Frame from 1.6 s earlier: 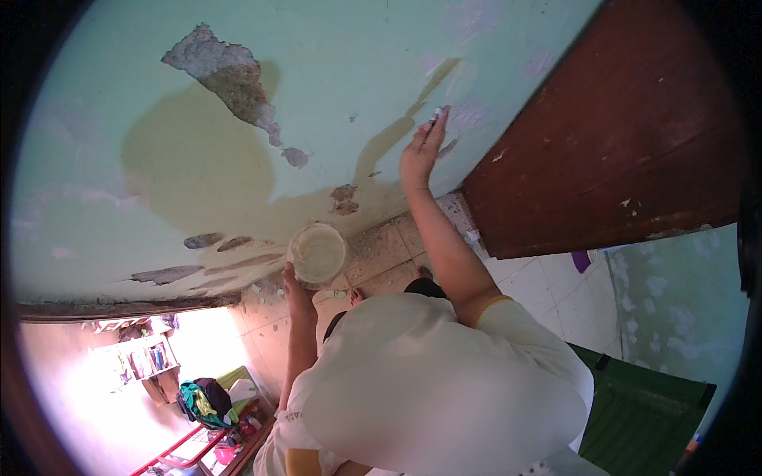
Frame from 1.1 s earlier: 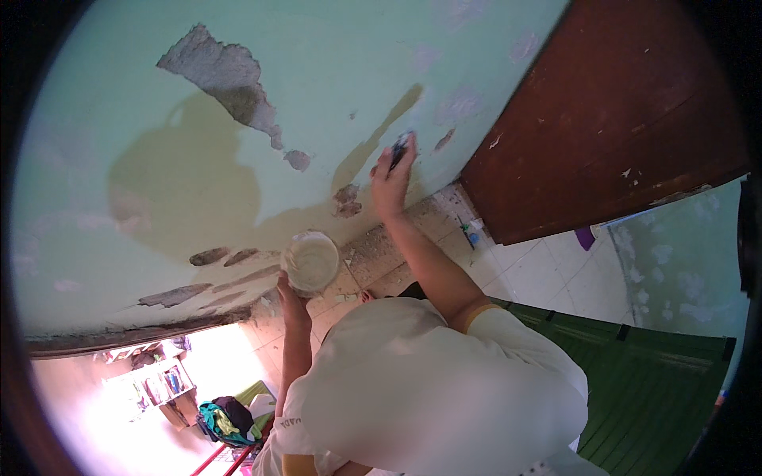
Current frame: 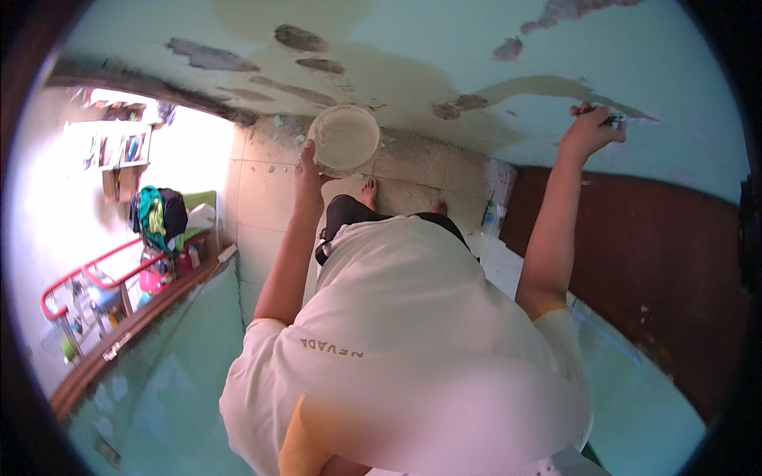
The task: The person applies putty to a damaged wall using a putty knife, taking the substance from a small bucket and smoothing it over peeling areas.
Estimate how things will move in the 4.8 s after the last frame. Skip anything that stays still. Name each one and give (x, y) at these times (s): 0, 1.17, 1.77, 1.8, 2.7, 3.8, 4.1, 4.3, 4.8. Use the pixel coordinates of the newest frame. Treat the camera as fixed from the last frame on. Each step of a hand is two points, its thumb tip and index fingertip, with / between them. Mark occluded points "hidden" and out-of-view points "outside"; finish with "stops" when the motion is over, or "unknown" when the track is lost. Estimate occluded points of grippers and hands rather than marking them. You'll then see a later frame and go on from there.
small plastic putty bucket: (344, 138) (408, 147) (420, 141) (420, 142) (428, 140) (440, 145) (447, 144) (451, 144) (453, 141)
putty knife with black handle: (621, 118) (621, 136) (596, 103) (596, 107) (616, 133) (612, 149) (637, 144) (636, 136) (654, 194)
left hand: (308, 142)/(324, 142) (375, 148)/(382, 144) (391, 141)/(396, 136) (391, 140)/(396, 136) (401, 134)/(401, 131) (414, 140)/(413, 135) (422, 135)/(420, 132) (430, 133)/(426, 132) (435, 131)/(430, 129)
right hand: (604, 108)/(617, 118) (609, 133)/(605, 128) (586, 111)/(583, 108) (582, 115)/(579, 112) (601, 135)/(593, 131) (605, 169)/(614, 165) (628, 166)/(637, 159) (627, 158)/(636, 154) (645, 198)/(648, 197)

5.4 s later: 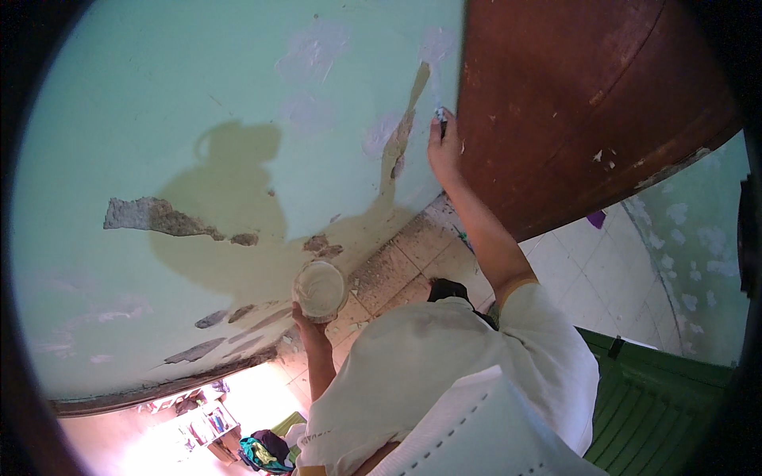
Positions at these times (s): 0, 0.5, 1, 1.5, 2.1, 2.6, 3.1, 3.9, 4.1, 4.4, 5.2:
putty knife with black handle: (438, 102) (415, 97) (402, 93) (409, 94) (407, 69) (385, 27) (375, 38) outside outside outside outside
left hand: (293, 303)/(305, 295) (297, 300)/(310, 291) (298, 300)/(312, 290) (299, 303)/(312, 295) (301, 300)/(314, 293) (300, 302)/(314, 293) (303, 299)/(318, 290) (305, 300)/(318, 291) (304, 301)/(319, 291) (299, 300)/(314, 290) (298, 291)/(316, 281)
right hand: (436, 120)/(445, 108) (407, 115)/(414, 115) (390, 114)/(399, 113) (401, 107)/(406, 109) (396, 81)/(404, 83) (369, 53)/(386, 47) (362, 68)/(378, 57) (339, 2)/outside (362, 22)/(382, 0) outside (376, 12)/outside

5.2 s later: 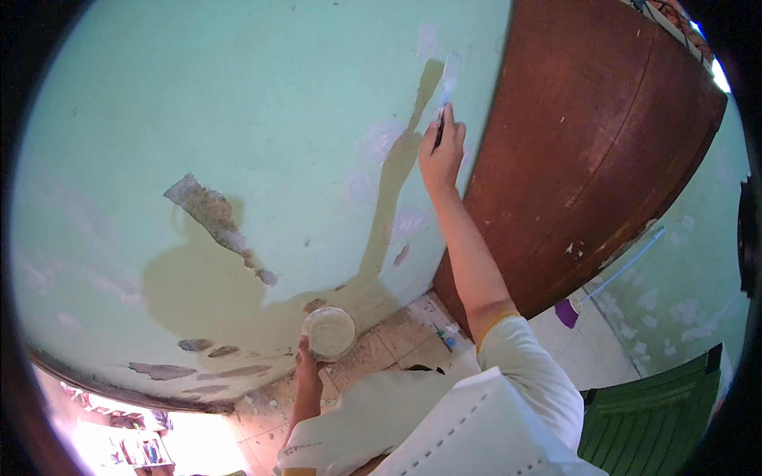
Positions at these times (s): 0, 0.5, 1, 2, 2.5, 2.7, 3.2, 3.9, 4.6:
small plastic putty bucket: (327, 333) (321, 343) (320, 339) (290, 356) (283, 375) (285, 385) (280, 450) outside outside
putty knife with black handle: (446, 95) (449, 57) (435, 74) (299, 304) (293, 350) (306, 357) (334, 387) outside outside
left hand: (302, 338)/(315, 336) (296, 349)/(309, 348) (295, 348)/(310, 346) (271, 370)/(284, 366) (266, 386)/(275, 385) (269, 394)/(278, 392) (261, 455)/(274, 452) outside outside
right hand: (433, 125)/(445, 104) (437, 87)/(449, 73) (422, 102)/(432, 84) (329, 315)/(325, 311) (319, 362)/(313, 354) (332, 372)/(328, 361) (365, 409)/(354, 398) outside outside

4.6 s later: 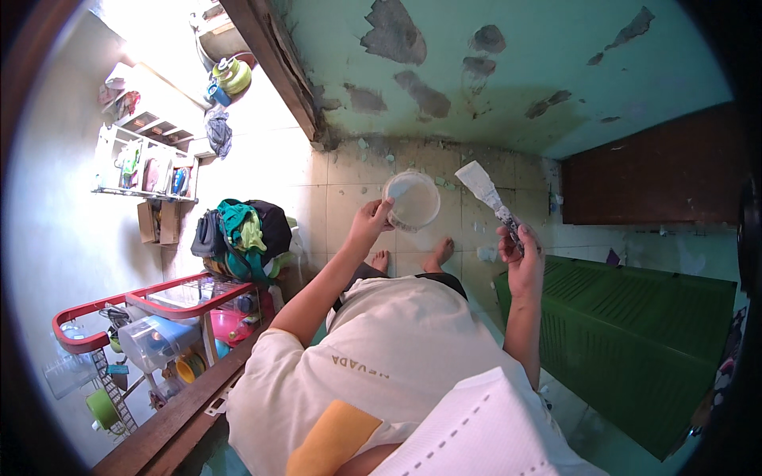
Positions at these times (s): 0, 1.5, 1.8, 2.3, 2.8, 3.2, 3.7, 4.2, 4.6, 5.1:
small plastic putty bucket: (412, 201) (448, 222) (446, 220) (438, 217) (437, 215) (437, 215) (436, 215) (440, 216) (439, 215) (431, 201)
putty knife with black handle: (494, 203) (497, 242) (496, 237) (481, 228) (479, 224) (479, 223) (479, 227) (481, 231) (481, 231) (477, 209)
left hand: (390, 199)/(391, 205) (429, 212)/(426, 216) (426, 211)/(425, 216) (418, 211)/(417, 215) (418, 210)/(418, 216) (417, 209)/(416, 215) (416, 210)/(416, 216) (420, 210)/(419, 217) (419, 209)/(416, 216) (413, 196)/(409, 202)
right hand: (523, 227)/(511, 219) (522, 267)/(510, 257) (522, 262)/(509, 253) (511, 250)/(498, 243) (509, 246)/(496, 238) (509, 245)/(497, 237) (507, 248)/(496, 240) (510, 251)/(497, 244) (511, 252)/(499, 243) (508, 222)/(494, 218)

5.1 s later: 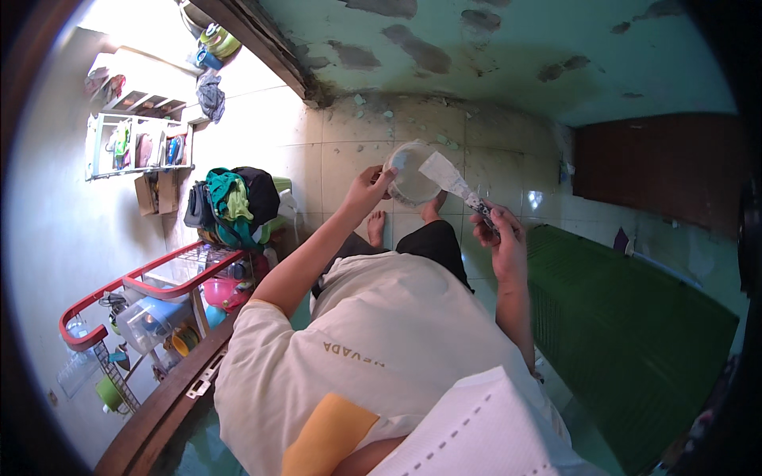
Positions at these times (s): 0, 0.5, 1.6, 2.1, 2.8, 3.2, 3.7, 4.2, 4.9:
small plastic putty bucket: (414, 174) (416, 124) (392, 116) (402, 102) (394, 94) (391, 94) (390, 100) stops
putty knife with black handle: (461, 190) (485, 108) (405, 107) (406, 101) (418, 91) (447, 71) (445, 57) (445, 54) (459, 63)
left hand: (392, 169)/(390, 173) (398, 122)/(392, 125) (385, 118)/(374, 114) (393, 101)/(387, 101) (378, 91)/(383, 94) (375, 92)/(380, 95) (373, 98)/(379, 100) stops
right hand: (497, 209)/(482, 202) (517, 117)/(505, 116) (412, 107)/(412, 107) (415, 98)/(411, 100) (441, 98)/(435, 99) (457, 86)/(453, 83) (449, 71)/(454, 67) (450, 70)/(454, 67) (459, 77)/(462, 75)

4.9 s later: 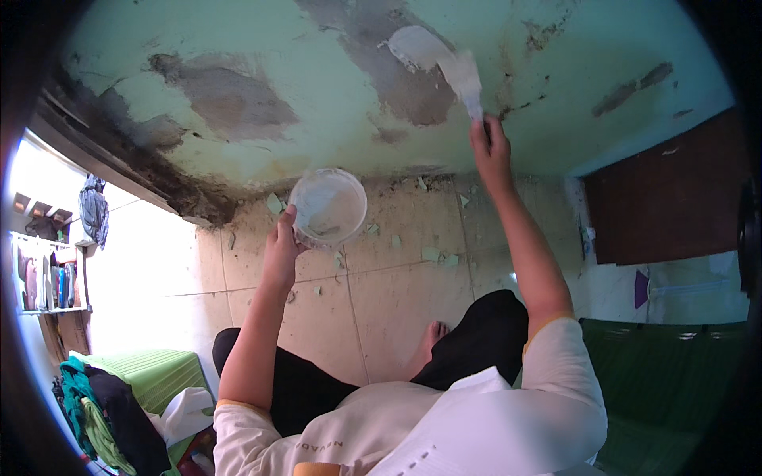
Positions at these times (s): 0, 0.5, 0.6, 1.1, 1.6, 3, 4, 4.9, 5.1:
small plastic putty bucket: (326, 207) (330, 206) (331, 207) (336, 203) (332, 203) (345, 209) (322, 190) (328, 196) (322, 196)
putty knife with black handle: (469, 95) (436, 86) (434, 83) (451, 91) (448, 99) (365, 214) (460, 116) (504, 121) (512, 110)
left hand: (289, 207)/(307, 208) (290, 206)/(308, 206) (292, 205)/(309, 206) (294, 202)/(312, 202) (290, 203)/(310, 203) (320, 214)/(310, 200) (282, 198)/(292, 198) (290, 201)/(302, 201) (282, 202)/(296, 203)
right hand: (475, 125)/(475, 122) (457, 117)/(458, 116) (453, 116)/(457, 115) (461, 122)/(463, 123) (454, 125)/(458, 127) (393, 215)/(391, 210) (490, 141)/(482, 144) (529, 137)/(523, 139) (532, 141)/(524, 136)

